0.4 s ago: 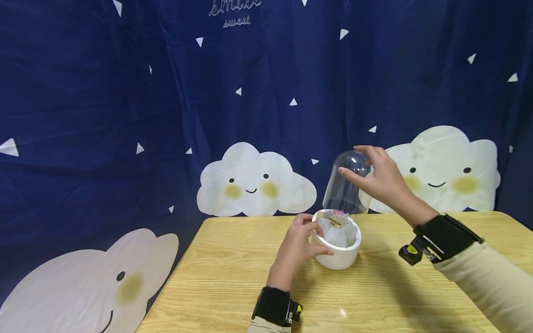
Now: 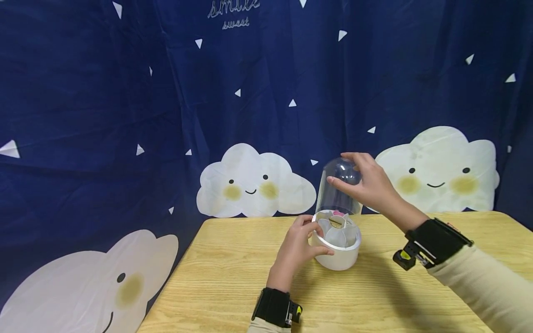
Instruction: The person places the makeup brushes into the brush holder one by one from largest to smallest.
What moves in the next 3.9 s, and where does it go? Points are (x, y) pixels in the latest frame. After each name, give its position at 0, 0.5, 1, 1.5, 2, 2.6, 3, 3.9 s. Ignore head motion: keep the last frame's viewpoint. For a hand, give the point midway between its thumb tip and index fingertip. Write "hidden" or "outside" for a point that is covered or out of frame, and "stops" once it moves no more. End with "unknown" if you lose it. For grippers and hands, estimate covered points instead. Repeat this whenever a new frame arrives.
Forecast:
clear plastic dome lid: (340, 188) (333, 193) (337, 195) (339, 192) (337, 198) stops
left hand: (329, 246) (328, 243) (327, 243) (328, 243) (327, 242) (325, 237) stops
right hand: (338, 169) (328, 175) (333, 177) (336, 174) (334, 180) (336, 179) stops

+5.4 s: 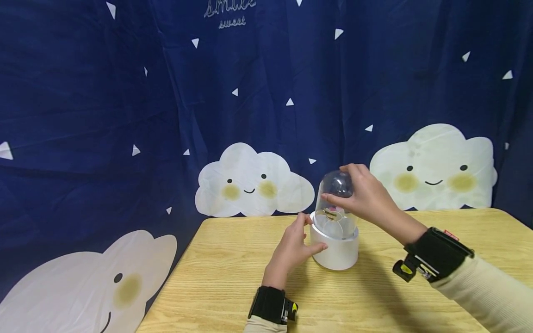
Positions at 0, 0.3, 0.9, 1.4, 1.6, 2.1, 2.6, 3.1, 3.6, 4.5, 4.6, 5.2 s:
left hand: (321, 233) (321, 234) (321, 234) (320, 234) (320, 234) (320, 234) (320, 234) (330, 237) (337, 241) (332, 240) stops
right hand: (336, 185) (335, 183) (335, 182) (334, 184) (334, 185) (334, 183) (332, 182) (333, 183) (338, 177) (344, 177) stops

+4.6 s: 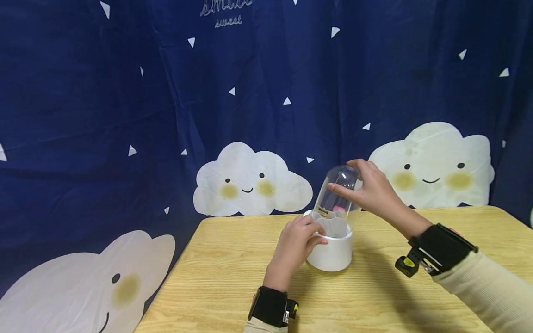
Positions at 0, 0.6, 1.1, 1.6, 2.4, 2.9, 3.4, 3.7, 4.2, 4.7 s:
clear plastic dome lid: (338, 197) (340, 202) (340, 202) (344, 203) (350, 204) (349, 204) (349, 205) (348, 203) (344, 200) (345, 198)
right hand: (342, 176) (344, 178) (348, 180) (354, 180) (361, 179) (362, 181) (362, 181) (359, 179) (354, 177) (356, 174)

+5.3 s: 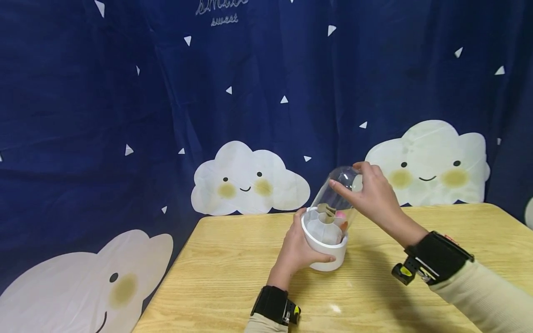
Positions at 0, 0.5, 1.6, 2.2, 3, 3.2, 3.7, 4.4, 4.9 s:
clear plastic dome lid: (336, 198) (335, 196) (336, 196) (330, 197) (327, 199) (325, 200) (322, 203) (317, 206) (314, 207)
right hand: (345, 175) (343, 173) (339, 172) (335, 176) (333, 179) (330, 180) (324, 184) (313, 190) (309, 194)

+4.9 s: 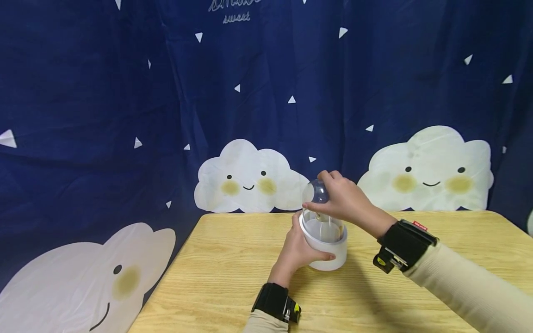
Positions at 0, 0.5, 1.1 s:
left hand: (322, 230) (320, 229) (308, 226)

